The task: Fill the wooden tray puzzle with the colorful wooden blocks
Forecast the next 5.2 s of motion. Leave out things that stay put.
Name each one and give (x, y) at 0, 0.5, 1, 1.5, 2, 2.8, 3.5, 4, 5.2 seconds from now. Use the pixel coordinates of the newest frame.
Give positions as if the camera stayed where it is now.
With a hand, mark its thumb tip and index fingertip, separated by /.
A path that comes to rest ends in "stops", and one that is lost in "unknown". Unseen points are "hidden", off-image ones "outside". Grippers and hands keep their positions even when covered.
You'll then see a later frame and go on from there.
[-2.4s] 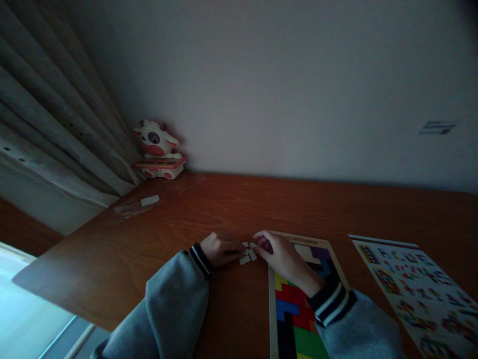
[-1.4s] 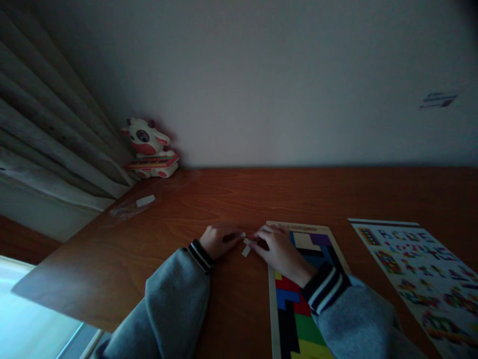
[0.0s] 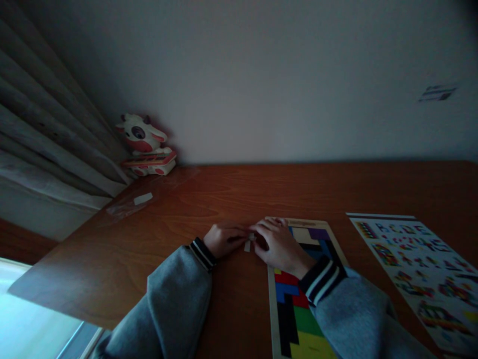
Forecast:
left hand: (246, 239)/(250, 237) (246, 238)/(252, 236) (243, 237)/(246, 227) (243, 238)/(246, 218) (245, 242)/(249, 222) (254, 250)/(254, 225) (246, 246)/(249, 229) (246, 242)/(248, 234) (248, 243)/(249, 237)
right hand: (256, 242)/(248, 232) (256, 237)/(243, 226) (245, 254)/(250, 237) (249, 243)/(249, 245) (252, 234)/(249, 235) (254, 234)/(256, 235) (251, 244)/(251, 233) stops

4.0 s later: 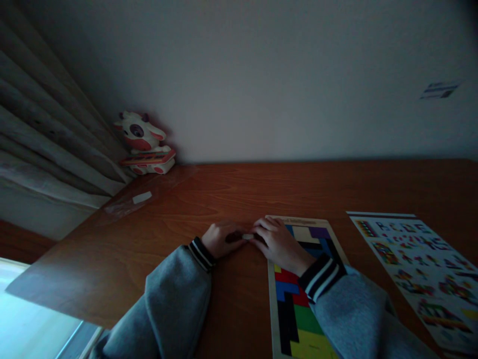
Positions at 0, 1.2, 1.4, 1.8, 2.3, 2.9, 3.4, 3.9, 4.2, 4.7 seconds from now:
small white rectangular piece: (248, 236) (249, 238) (248, 239) (249, 238) (248, 233) (246, 231) (247, 231) (247, 228) stops
left hand: (246, 241)/(248, 233) (247, 242)/(249, 236) (246, 243)/(249, 237) (247, 244)/(249, 235) (246, 238)/(249, 232) (239, 230)/(250, 225) (241, 233)/(247, 227) (250, 230)/(253, 229) stops
right hand: (252, 240)/(249, 235) (252, 242)/(251, 236) (251, 241)/(250, 236) (252, 240)/(251, 235) (251, 241)/(249, 230) (249, 236)/(245, 226) (249, 238)/(245, 227) (255, 230)/(252, 227) (253, 232)/(252, 225) (252, 233)/(250, 227)

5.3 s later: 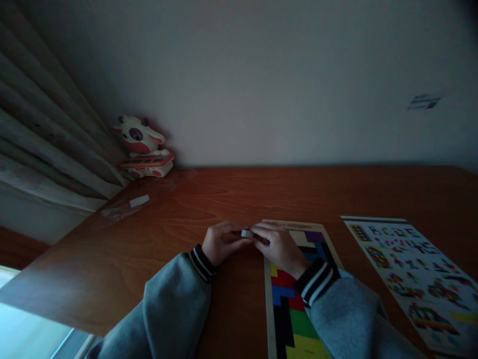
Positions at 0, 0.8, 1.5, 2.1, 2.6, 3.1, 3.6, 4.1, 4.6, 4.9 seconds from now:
small white rectangular piece: (245, 233) (279, 227) (275, 235) (271, 242) (273, 242) (272, 238) (262, 225) stops
small white rectangular piece: hidden hidden hidden hidden hidden (279, 238) (297, 218) (293, 235) stops
left hand: (250, 243)/(249, 228) (290, 234)/(289, 227) (276, 244)/(276, 240) (281, 252)/(283, 246) (282, 252)/(283, 249) (280, 247)/(284, 249) (270, 230)/(271, 229) (272, 233)/(271, 233) stops
right hand: (252, 238)/(245, 234) (296, 246)/(293, 222) (271, 244)/(263, 232) (274, 250)/(268, 237) (276, 254)/(271, 235) (284, 250)/(278, 235) (303, 221)/(302, 223) (291, 235)/(289, 236) (296, 240)/(297, 238) (298, 238)/(299, 232)

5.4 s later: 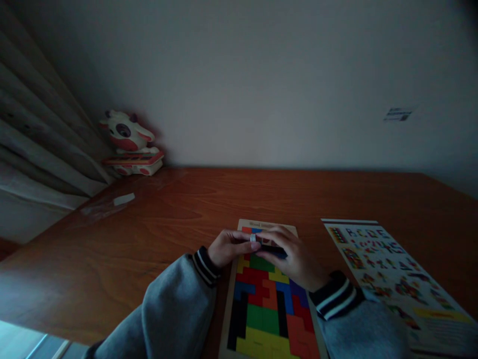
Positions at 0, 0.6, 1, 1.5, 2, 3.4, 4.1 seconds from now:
right hand: (260, 253)/(256, 235) (271, 236)/(274, 236) (276, 228)/(274, 227) (270, 236)/(268, 235) (277, 228)/(271, 226) (276, 233)/(274, 228) (260, 254)/(257, 238)

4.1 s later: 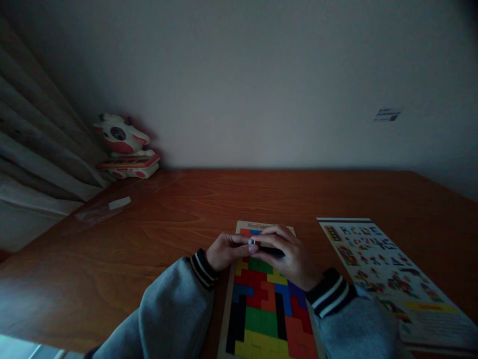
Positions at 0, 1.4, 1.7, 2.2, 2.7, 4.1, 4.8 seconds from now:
small white rectangular piece: hidden hidden hidden hidden hidden (255, 244) (265, 231)
right hand: (256, 254)/(253, 239) (269, 236)/(266, 233) (264, 244)/(257, 235) (257, 256)/(256, 245) (265, 245)/(265, 235) (259, 253)/(254, 245) (268, 229)/(268, 231)

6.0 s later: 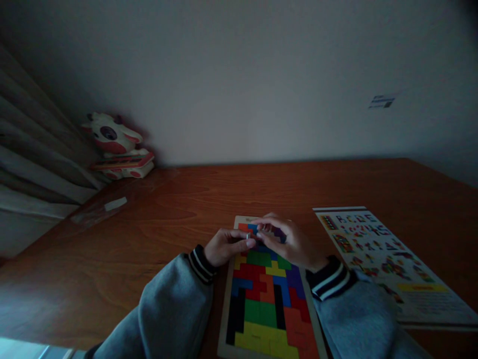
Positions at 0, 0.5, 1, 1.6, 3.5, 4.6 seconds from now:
wooden puzzle tray with colorful blocks: (264, 280) (264, 280) (264, 280) (264, 280) (260, 284) (253, 230)
small white rectangular piece: (248, 236) (253, 230) (263, 232) (263, 233) hidden hidden
left hand: (255, 243)/(257, 245) (253, 239)/(257, 243) (254, 236)/(254, 236) (251, 233)/(251, 238) (252, 342)/(233, 280) (253, 276)/(236, 230)
right hand: (260, 235)/(252, 226) (257, 239)/(251, 224) (261, 239)/(257, 235) (263, 235)/(260, 227) unknown

